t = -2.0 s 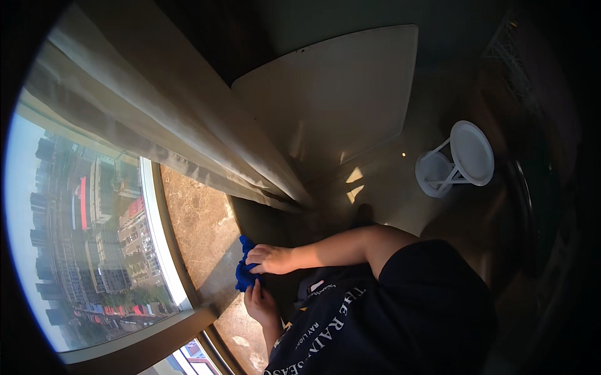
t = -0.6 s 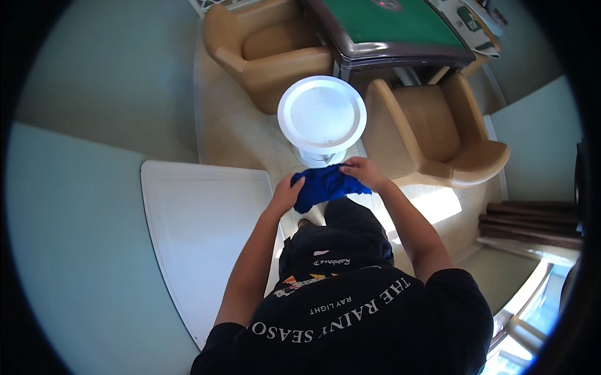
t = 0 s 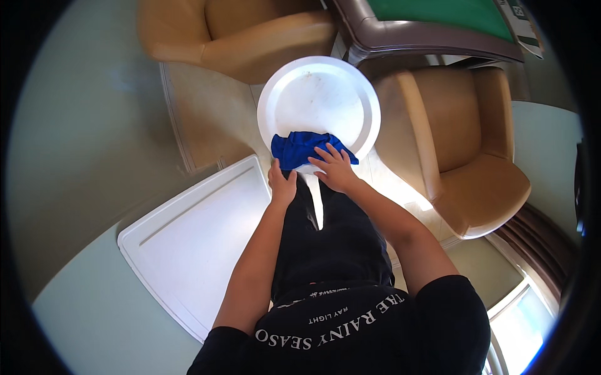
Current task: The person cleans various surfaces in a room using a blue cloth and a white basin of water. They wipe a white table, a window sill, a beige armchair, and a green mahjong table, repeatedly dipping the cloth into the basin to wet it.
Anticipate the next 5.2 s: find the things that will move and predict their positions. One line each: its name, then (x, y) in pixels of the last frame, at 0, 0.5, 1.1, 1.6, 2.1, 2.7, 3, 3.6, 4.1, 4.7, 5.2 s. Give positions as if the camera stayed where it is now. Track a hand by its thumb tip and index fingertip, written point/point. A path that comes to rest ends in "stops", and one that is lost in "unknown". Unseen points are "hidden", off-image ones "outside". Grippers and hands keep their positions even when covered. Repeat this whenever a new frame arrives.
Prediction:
blue cleaning cloth: (308, 150) (301, 148) (297, 83) (360, 87) (320, 155) (289, 95) (337, 83) (296, 129) (315, 82) (324, 137) (293, 142)
left hand: (292, 169)/(276, 158) (261, 124)/(273, 125) (264, 119)/(274, 126) (262, 119)/(271, 124) (261, 119)/(270, 120) (255, 121)/(266, 121) (259, 118)/(269, 122) (260, 120)/(271, 123) (262, 119)/(271, 125) (265, 119)/(274, 124) (277, 132)/(275, 136)
right hand: (316, 174)/(310, 159) (299, 167)/(286, 157) (280, 93)/(276, 78) (353, 105)/(356, 88) (310, 179)/(316, 159) (280, 109)/(278, 94) (332, 99)/(337, 82) (284, 150)/(293, 129) (310, 97)/(311, 80) (303, 157)/(323, 138) (293, 168)/(287, 145)

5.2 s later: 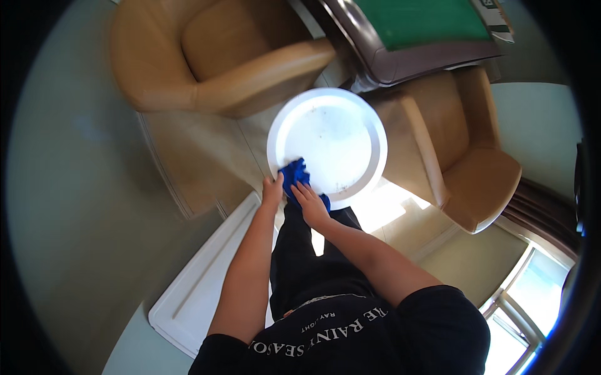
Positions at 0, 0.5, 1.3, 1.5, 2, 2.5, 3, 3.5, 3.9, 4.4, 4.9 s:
blue cleaning cloth: (298, 180) (294, 189) (152, 115) (155, 84) (151, 72) (140, 18) (143, 2) (128, 44) (153, 90) (212, 99) (291, 69)
left hand: (280, 172)/(276, 176) (282, 167)/(275, 158) (120, 123)/(125, 125) (148, 98)/(136, 96) (150, 79)/(141, 76) (127, 36)/(131, 36) (132, 8)/(141, 7) (129, 57)/(129, 40) (149, 90)/(157, 81) (198, 101)/(212, 93) (266, 70)/(271, 61)
right hand: (303, 206)/(294, 185) (311, 203)/(291, 179) (179, 84)/(175, 66) (155, 81)/(167, 62) (154, 83)/(159, 62) (129, 35)/(133, 18) (134, 10)/outside (135, 53)/(141, 40) (166, 98)/(173, 91) (191, 104)/(208, 96) (268, 64)/(284, 56)

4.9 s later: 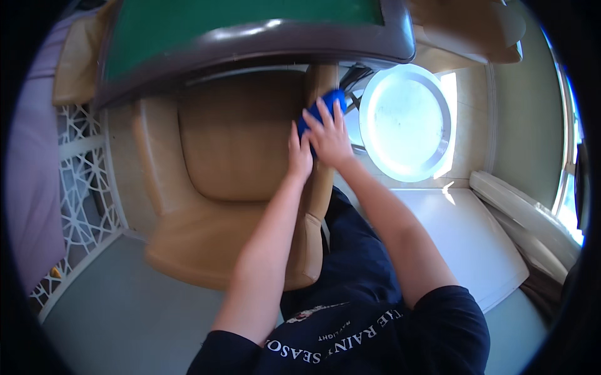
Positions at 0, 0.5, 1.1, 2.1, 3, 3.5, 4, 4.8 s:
blue cleaning cloth: (320, 112) (307, 133) (208, 147) (206, 154) (215, 118) (245, 120) (249, 152) (300, 148)
left hand: (307, 135)/(294, 123) (248, 182)/(248, 177) (217, 184)/(207, 173) (199, 173)/(195, 166) (224, 182)/(218, 173) (232, 184)/(227, 173) (235, 188)/(229, 177) (244, 186)/(238, 173)
right hand: (309, 133)/(307, 114) (306, 162)/(307, 148) (221, 170)/(209, 151) (202, 174)/(196, 163) (220, 126)/(206, 120) (248, 137)/(239, 128) (260, 153)/(246, 147) (289, 164)/(298, 149)

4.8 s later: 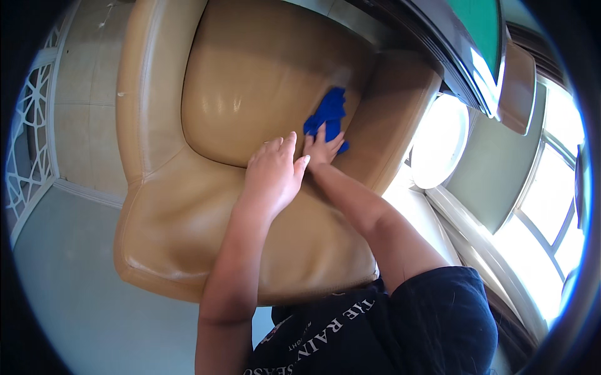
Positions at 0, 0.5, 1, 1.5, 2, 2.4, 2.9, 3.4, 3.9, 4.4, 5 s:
blue cleaning cloth: (328, 120) (235, 135) (249, 180) (254, 264) (136, 263) (151, 178) (174, 130) (188, 17) (180, 64) hidden hidden
left hand: (303, 158)/(288, 135) (310, 148)/(292, 125) (267, 133)/(250, 138) (215, 283)/(220, 269) (122, 278)/(123, 266) (117, 177)/(117, 164) (166, 146)/(169, 131) (174, 30)/(183, 25) (167, 77)/(171, 76) unknown
right hand: (309, 133)/(323, 120) (219, 141)/(231, 123) (268, 157)/(242, 164) (283, 252)/(275, 230) (159, 248)/(157, 231) (183, 165)/(193, 136) (164, 146)/(204, 123) (175, 30)/(216, 17) (167, 75)/(194, 58) unknown

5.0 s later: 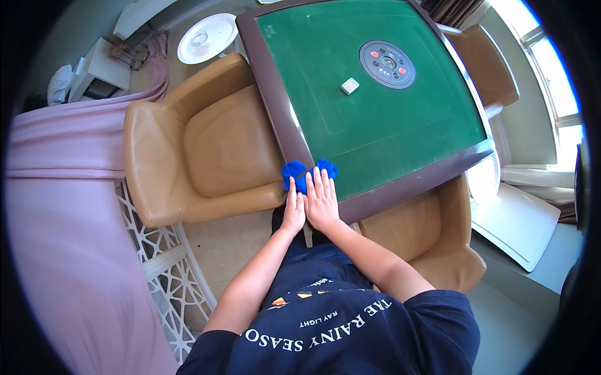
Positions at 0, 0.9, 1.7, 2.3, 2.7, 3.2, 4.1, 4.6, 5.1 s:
blue cleaning cloth: (308, 175) (292, 117) (322, 201) (364, 186) (350, 196) (394, 181) (467, 144) (479, 138) (468, 142)
left hand: (301, 192)/(290, 176) (282, 137)/(275, 128) (308, 226)/(322, 207) (344, 202)/(357, 186) (321, 206)/(339, 196) (377, 186)/(390, 174) (460, 150)/(466, 138) (473, 143)/(475, 132) (457, 148)/(461, 138)
right hand: (303, 196)/(311, 173) (281, 133)/(286, 110) (327, 230)/(330, 216) (350, 195)/(368, 184) (325, 212)/(341, 200) (383, 187)/(399, 182) (461, 148)/(477, 154) (474, 138)/(486, 139) (459, 148)/(471, 146)

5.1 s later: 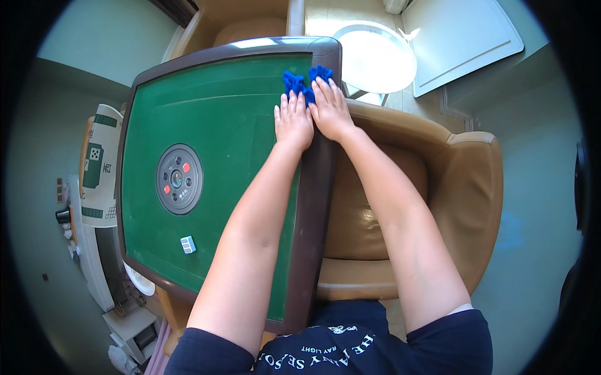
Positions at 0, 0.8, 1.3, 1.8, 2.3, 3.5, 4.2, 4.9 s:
blue cleaning cloth: (307, 84) (282, 253) (264, 286) (257, 291) (229, 285) (224, 284) (236, 292) (220, 238)
left hand: (308, 109)/(299, 93) (294, 282)/(281, 267) (273, 305)/(249, 302) (235, 291)/(222, 298) (237, 292)/(224, 299) stops
right hand: (310, 106)/(314, 83) (298, 282)/(288, 262) (280, 301)/(259, 289) (269, 300)/(253, 300) (235, 287)/(228, 286) (232, 286)/(226, 286) (243, 292)/(235, 293) (232, 245)/(228, 245)

